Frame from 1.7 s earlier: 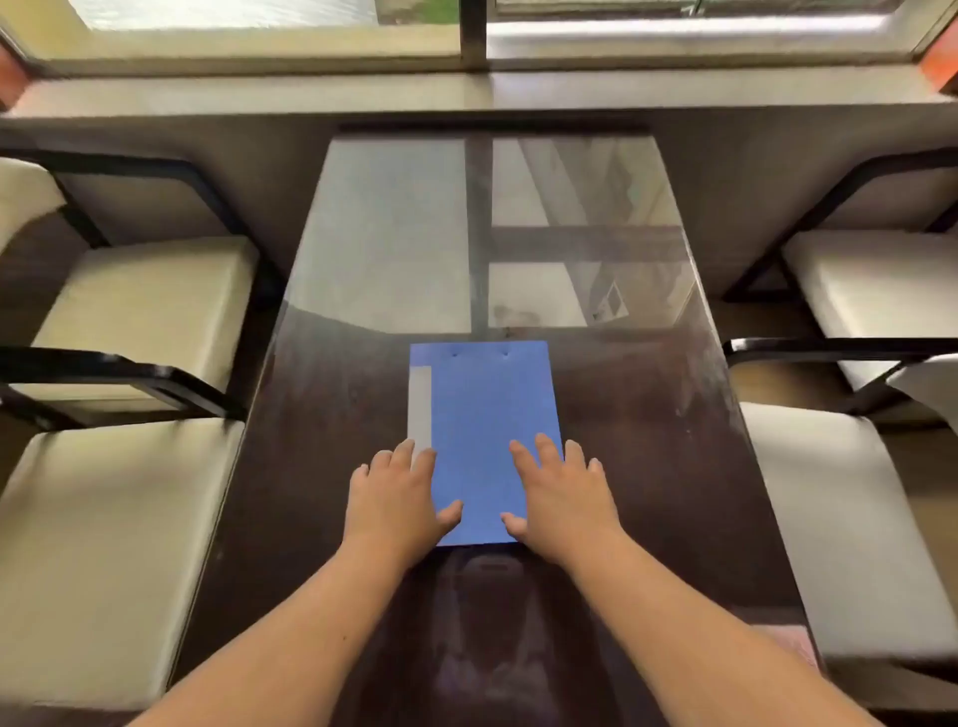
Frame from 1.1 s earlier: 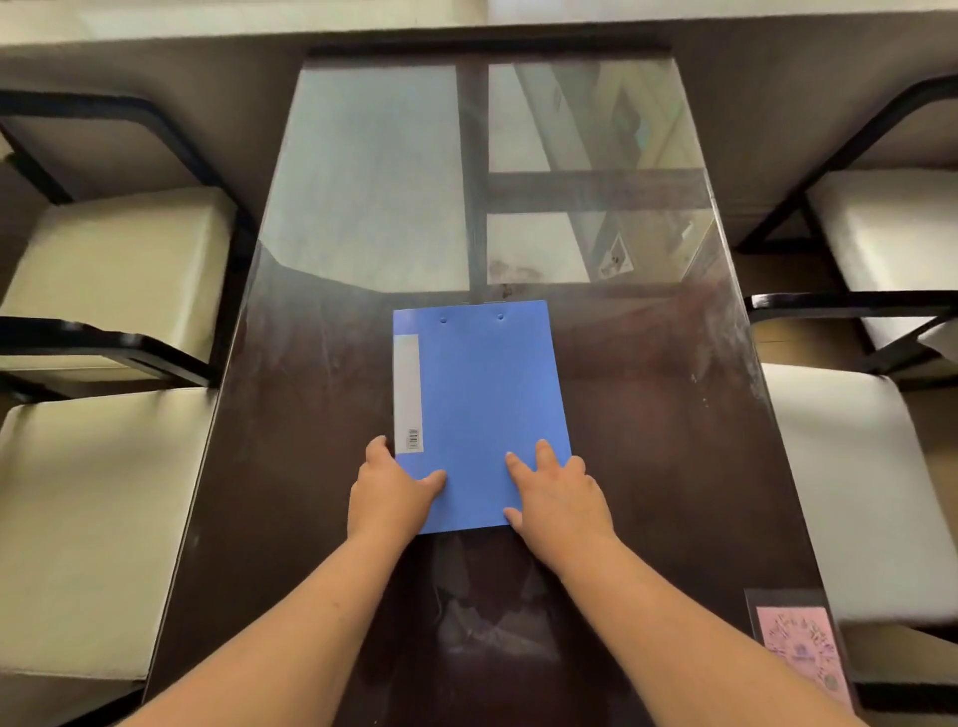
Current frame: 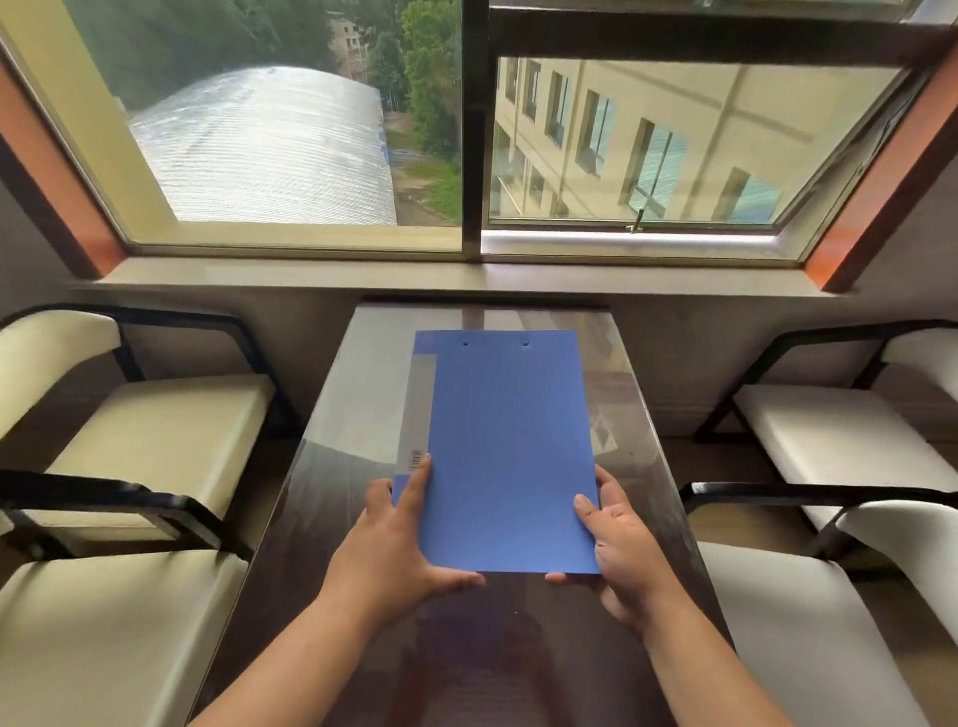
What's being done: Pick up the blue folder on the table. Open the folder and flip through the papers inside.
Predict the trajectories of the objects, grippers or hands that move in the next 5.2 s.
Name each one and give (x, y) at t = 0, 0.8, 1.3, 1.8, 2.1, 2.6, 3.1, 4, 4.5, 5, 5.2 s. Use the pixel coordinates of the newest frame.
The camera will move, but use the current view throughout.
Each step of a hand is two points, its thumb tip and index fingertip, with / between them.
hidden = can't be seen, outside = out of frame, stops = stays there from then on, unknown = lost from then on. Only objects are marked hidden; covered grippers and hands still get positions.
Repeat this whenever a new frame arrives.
blue folder: (501, 453) (519, 445) (418, 404) (441, 414) (416, 416) (434, 414) (440, 407) (440, 404) (458, 396) stops
clipped paper menu sheets: hidden (549, 488) (530, 412) (534, 412) (521, 417) (531, 413) (532, 401) (526, 398) (532, 388) (515, 383) (519, 384)
left hand: (486, 588)/(425, 451) (444, 523)/(430, 463) (364, 481)/(404, 514) (394, 493)/(384, 541) (526, 517)/(486, 472) (548, 522)/(517, 489) (520, 490)/(513, 495) (505, 469)/(512, 484) (448, 447)/(456, 460) (450, 446)/(445, 478) (450, 449)/(463, 485)
right hand: (573, 499)/(569, 467) (584, 495)/(576, 467) (600, 473)/(586, 453) (599, 473)/(587, 454) (579, 475)/(565, 459) (603, 463)/(576, 453) (617, 453)/(585, 448) (610, 446)/(580, 441) (621, 451)/(600, 437) stops

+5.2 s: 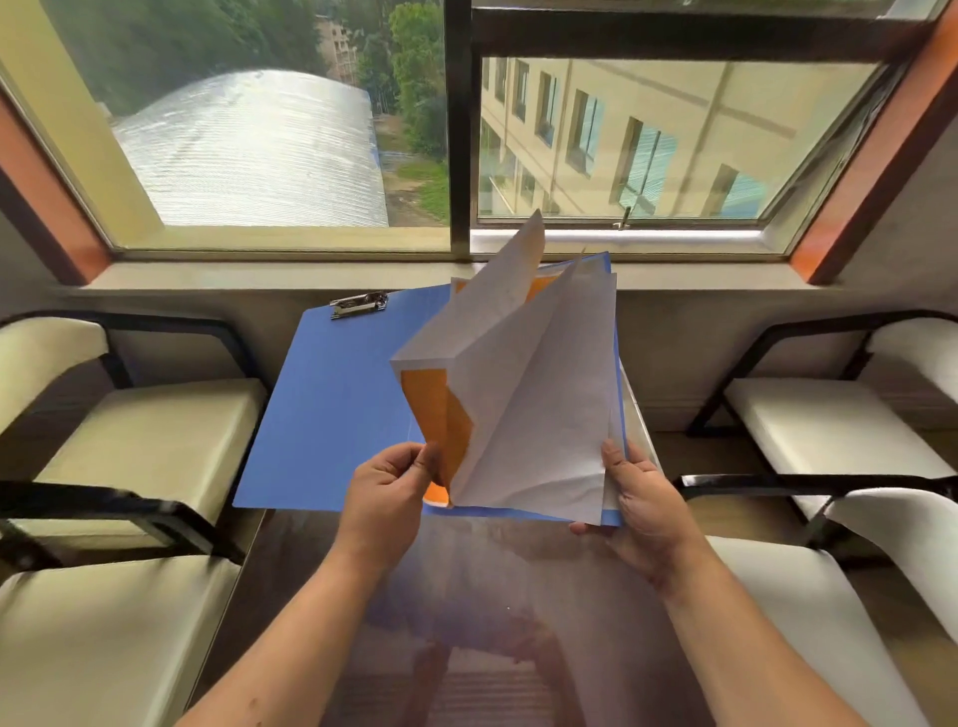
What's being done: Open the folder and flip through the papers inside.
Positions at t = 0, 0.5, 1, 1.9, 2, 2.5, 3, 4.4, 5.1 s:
blue folder: (439, 396) (440, 401) (428, 398) (434, 393) (434, 393) (432, 396) (443, 395) (413, 391) (518, 397)
clipped paper menu sheets: (501, 378) (460, 395) (454, 393) (454, 386) (454, 385) (456, 384) (460, 379) (450, 388) hidden
left hand: (434, 444)/(448, 479) (355, 468)/(356, 488) (511, 495)/(483, 471) (343, 465)/(350, 485) (342, 473)/(336, 486) (505, 502)/(479, 491) (381, 457)/(386, 473) (339, 469)/(348, 485) (443, 480)/(400, 433)
right hand: (602, 441)/(580, 429) (607, 442)/(584, 431) (596, 443)/(574, 432) (607, 441)/(582, 429) (608, 441)/(585, 428) (608, 441)/(583, 428) (623, 439)/(592, 424) (610, 442)/(586, 429) (576, 470)/(574, 443)

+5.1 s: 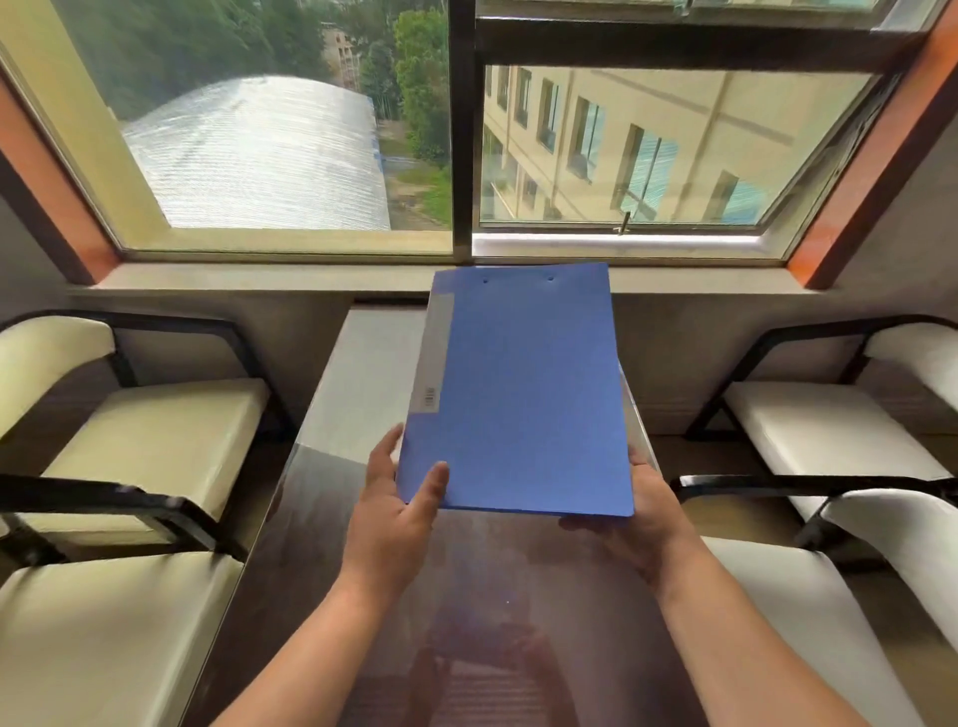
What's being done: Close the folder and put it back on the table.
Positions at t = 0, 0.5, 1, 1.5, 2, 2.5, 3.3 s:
blue folder: (518, 390) (490, 394) (511, 543) outside outside outside outside
left hand: (446, 468)/(404, 425) (421, 464)/(413, 459) (445, 630)/(423, 622) outside outside outside outside
right hand: (574, 461)/(572, 434) (580, 447)/(561, 432) (592, 621)/(599, 626) outside outside outside outside

